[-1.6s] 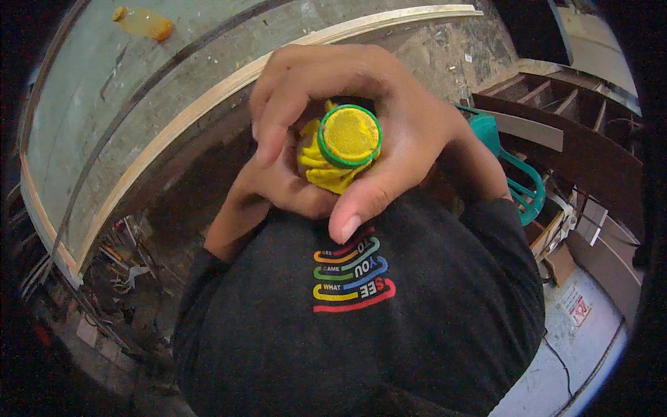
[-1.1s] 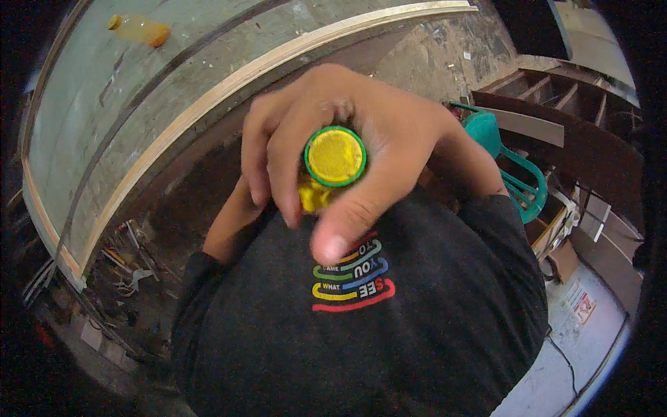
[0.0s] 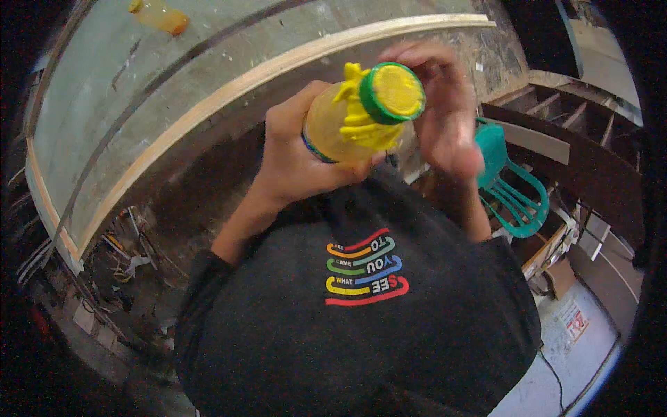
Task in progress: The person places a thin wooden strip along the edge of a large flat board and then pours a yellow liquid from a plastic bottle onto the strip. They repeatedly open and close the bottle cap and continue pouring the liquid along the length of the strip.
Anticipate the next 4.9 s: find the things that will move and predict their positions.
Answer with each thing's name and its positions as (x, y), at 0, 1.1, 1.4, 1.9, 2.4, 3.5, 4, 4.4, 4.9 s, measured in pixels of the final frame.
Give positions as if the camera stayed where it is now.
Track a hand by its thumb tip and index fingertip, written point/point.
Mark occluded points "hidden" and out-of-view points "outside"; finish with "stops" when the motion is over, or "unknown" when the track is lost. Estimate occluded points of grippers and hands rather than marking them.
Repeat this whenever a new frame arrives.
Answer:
plastic bottle with green cap, yellow cloth and blue label: (349, 120) outside outside outside outside outside outside outside (241, 4)
left hand: (372, 169)/(352, 110) (244, 43)/(216, 17) (240, 47)/(216, 20) (236, 53)/(216, 25) (234, 54)/(216, 26) (227, 48)/(223, 35) (231, 46)/(226, 34) stops
right hand: (449, 141)/(409, 68) outside outside outside outside outside outside (254, 9)/outside (233, 22)/outside

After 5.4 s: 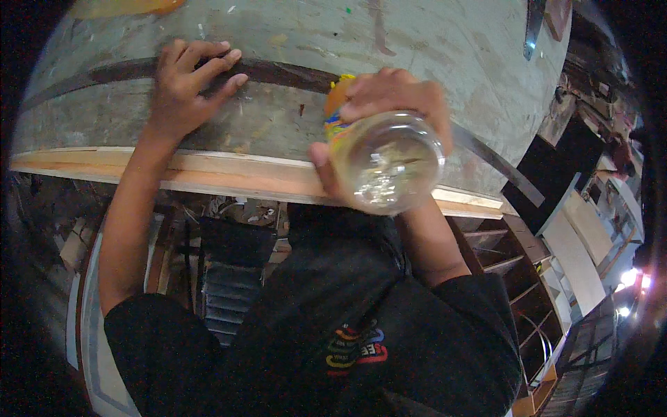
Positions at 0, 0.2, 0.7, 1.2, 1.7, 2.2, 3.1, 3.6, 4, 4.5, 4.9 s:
plastic bottle with green cap, yellow cloth and blue label: (375, 141) (278, 121) (493, 162) (473, 170) (520, 195) (526, 194) (517, 181) (520, 192) (526, 192) (533, 188) (534, 188)
left hand: (235, 75)/(236, 52) (232, 77)/(234, 53) (226, 74)/(229, 55) (213, 71)/(218, 52) (202, 76)/(206, 56) (194, 70)/(197, 51) (196, 67)/(200, 49) (192, 67)/(197, 48) stops
right hand: (325, 122)/(344, 95) (247, 128)/(274, 81) (470, 140)/(507, 142) (442, 153)/(495, 149) (519, 179)/(537, 185) (528, 180)/(531, 178) (508, 162)/(515, 163) (522, 178)/(531, 187) (533, 181)/(541, 190) (533, 171)/(545, 184) (541, 176)/(549, 189)

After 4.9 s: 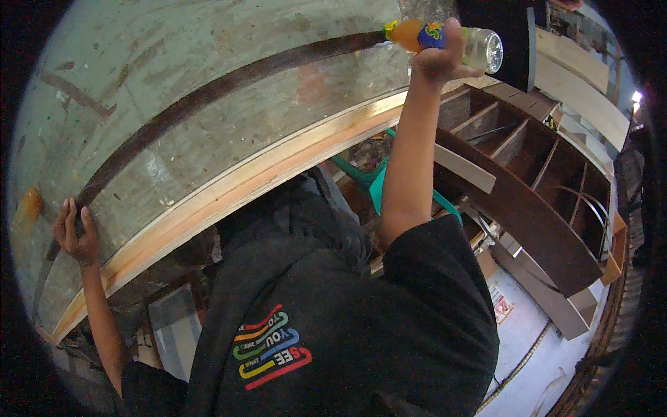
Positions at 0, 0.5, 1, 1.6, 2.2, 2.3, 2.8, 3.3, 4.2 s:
plastic bottle with green cap, yellow cloth and blue label: (446, 42) (413, 57) (278, 94) (275, 95) (230, 117) (284, 87) (147, 185) (171, 155) (131, 160)
left hand: (78, 208)/(70, 200) (80, 209)/(71, 201) (86, 207)/(75, 199) (85, 203)/(75, 196) (84, 204)/(75, 196) (84, 205)/(75, 197) (84, 204)/(74, 197) (89, 199)/(77, 194) (93, 193)/(81, 186)
right hand: (442, 21)/(472, 30) (400, 37)/(399, 30) (245, 83)/(292, 49) (223, 103)/(256, 70) (186, 131)/(212, 83) (225, 103)/(250, 60) (132, 221)/(130, 160) (140, 155)/(157, 135) (107, 161)/(139, 140)

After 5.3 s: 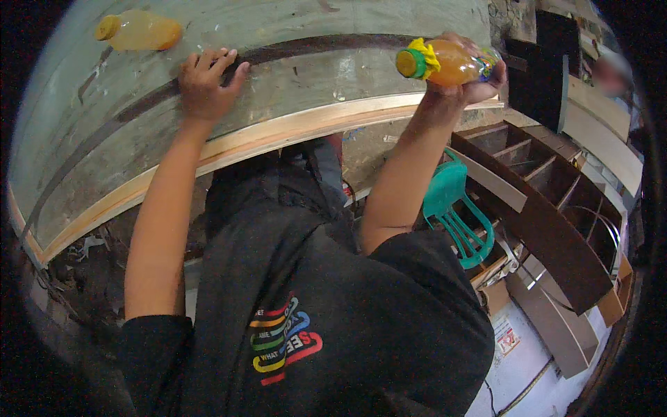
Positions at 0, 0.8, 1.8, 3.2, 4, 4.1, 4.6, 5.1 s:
plastic bottle with green cap, yellow cloth and blue label: (453, 63) (439, 46) (334, 40) (134, 91) (113, 116) (129, 98) (309, 32) (305, 28)
left hand: (243, 65)/(235, 54) (243, 66)/(234, 54) (239, 71)/(230, 58) (105, 155)/(100, 129) (86, 141)/(84, 131) (84, 139)/(82, 131) (81, 139)/(79, 130) (88, 140)/(86, 134)
right hand: (502, 67)/(482, 53) (418, 24)/(464, 39) (293, 34)/(339, 18) (120, 109)/(147, 53) (105, 117)/(118, 88) (108, 114)/(129, 71) (277, 17)/(332, 13) (276, 11)/(320, 4)

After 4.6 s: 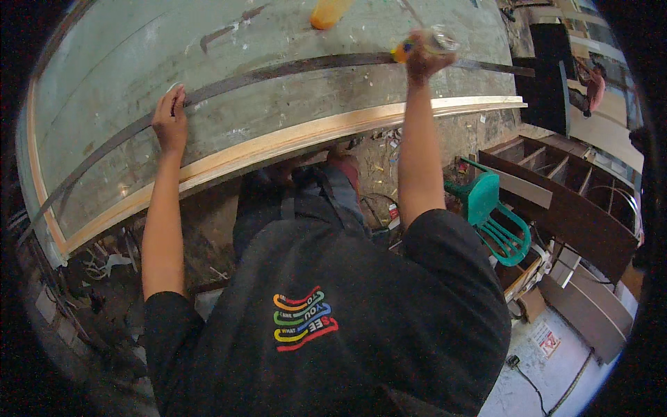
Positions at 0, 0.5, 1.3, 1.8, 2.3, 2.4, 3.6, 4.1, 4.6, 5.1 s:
plastic bottle with green cap, yellow cloth and blue label: (425, 46) (423, 43) (395, 51) (250, 76) (309, 54) (292, 55) (191, 86) (295, 59) (307, 49) (242, 61)
left hand: (181, 95)/(180, 86) (192, 98)/(192, 90) (186, 97)/(187, 90) (187, 94)/(176, 69) (175, 109)/(166, 80) (147, 120)/(140, 92) stops
right hand: (405, 31)/(439, 36) (407, 28)/(431, 29) (378, 39)/(417, 40) (217, 88)/(237, 64) (284, 44)/(327, 31) (264, 52)/(308, 34) (163, 100)/(200, 65) (270, 51)/(312, 44) (281, 42)/(325, 30) (226, 57)/(249, 42)

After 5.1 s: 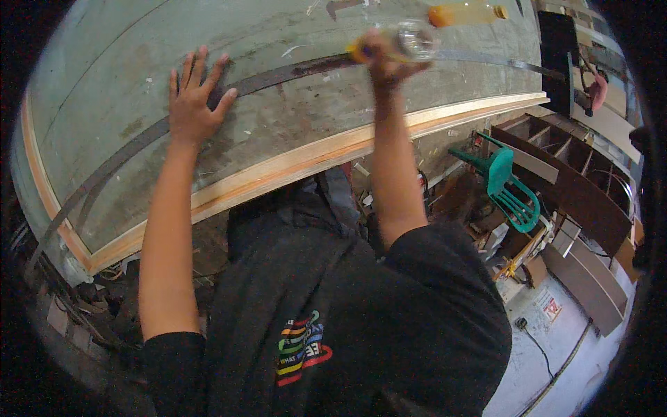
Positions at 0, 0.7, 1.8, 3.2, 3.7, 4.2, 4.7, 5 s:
plastic bottle with green cap, yellow cloth and blue label: (394, 45) (383, 47) (424, 54) (387, 65) (297, 108) (427, 51) (422, 61) (477, 59)
right hand: (360, 32)/(417, 32) (323, 39)/(392, 27) (412, 40)/(440, 47) (362, 68)/(386, 42) (280, 112)/(288, 90) (385, 53)/(399, 37) (414, 55)/(421, 43) (447, 55)/(462, 48)

